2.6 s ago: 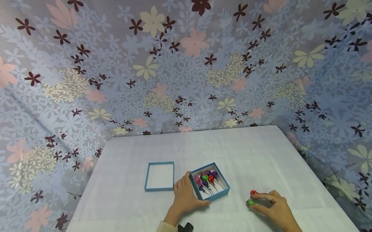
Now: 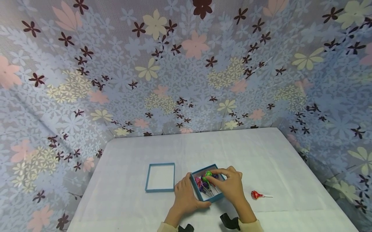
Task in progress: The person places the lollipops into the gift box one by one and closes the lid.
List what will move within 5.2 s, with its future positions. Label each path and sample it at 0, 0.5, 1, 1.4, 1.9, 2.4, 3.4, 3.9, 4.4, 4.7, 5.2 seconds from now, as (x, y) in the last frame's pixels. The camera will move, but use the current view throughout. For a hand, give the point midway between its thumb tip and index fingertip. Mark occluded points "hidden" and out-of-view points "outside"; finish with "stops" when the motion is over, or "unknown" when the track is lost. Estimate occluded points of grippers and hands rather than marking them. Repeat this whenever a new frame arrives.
green lollipop: (209, 174) (206, 172) (204, 175) (204, 175) (203, 179) (202, 179) stops
right hand: (212, 174) (209, 172) (207, 174) (208, 175) (207, 178) (206, 180) (205, 182) (206, 180) (240, 176) (262, 184) (262, 191)

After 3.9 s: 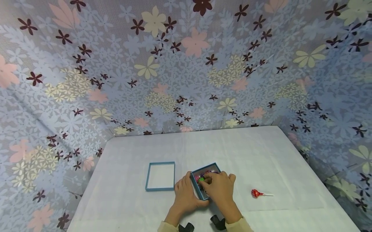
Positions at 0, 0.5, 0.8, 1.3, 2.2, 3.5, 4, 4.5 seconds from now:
red lollipop: (255, 193) (255, 193) (255, 193) (256, 193) (255, 192) (243, 177) (222, 174) (212, 175)
right hand: (207, 179) (241, 175) (262, 183) (262, 190) (259, 190) (247, 178) (226, 173) (216, 176)

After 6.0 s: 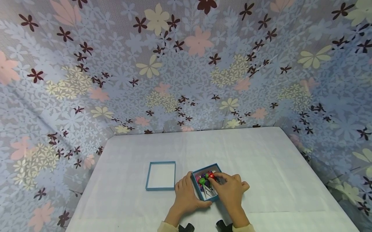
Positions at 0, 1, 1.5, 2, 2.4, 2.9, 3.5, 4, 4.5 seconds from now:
red lollipop: (211, 175) (214, 176) (215, 176) (216, 176) (217, 179) stops
left hand: (205, 185) (206, 185) (206, 185) (206, 184) (203, 189) (167, 177) (159, 171) (162, 172) (164, 173)
right hand: (216, 176) (219, 175) (221, 177) (223, 178) (223, 177) (184, 170) (174, 172) stops

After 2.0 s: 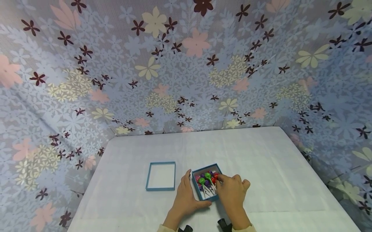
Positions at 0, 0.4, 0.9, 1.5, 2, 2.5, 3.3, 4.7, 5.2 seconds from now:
blue square box lid: (161, 176) (161, 176) (161, 176) (161, 176) (161, 176) (162, 176) (187, 174) (218, 183) (212, 176)
left hand: (205, 184) (202, 189) (167, 177) (158, 172) (162, 172) (163, 173) (185, 171) (205, 184) (201, 179)
right hand: (222, 178) (222, 177) (183, 170) (173, 172) (174, 174) (174, 175) (200, 170) (238, 174) (234, 174)

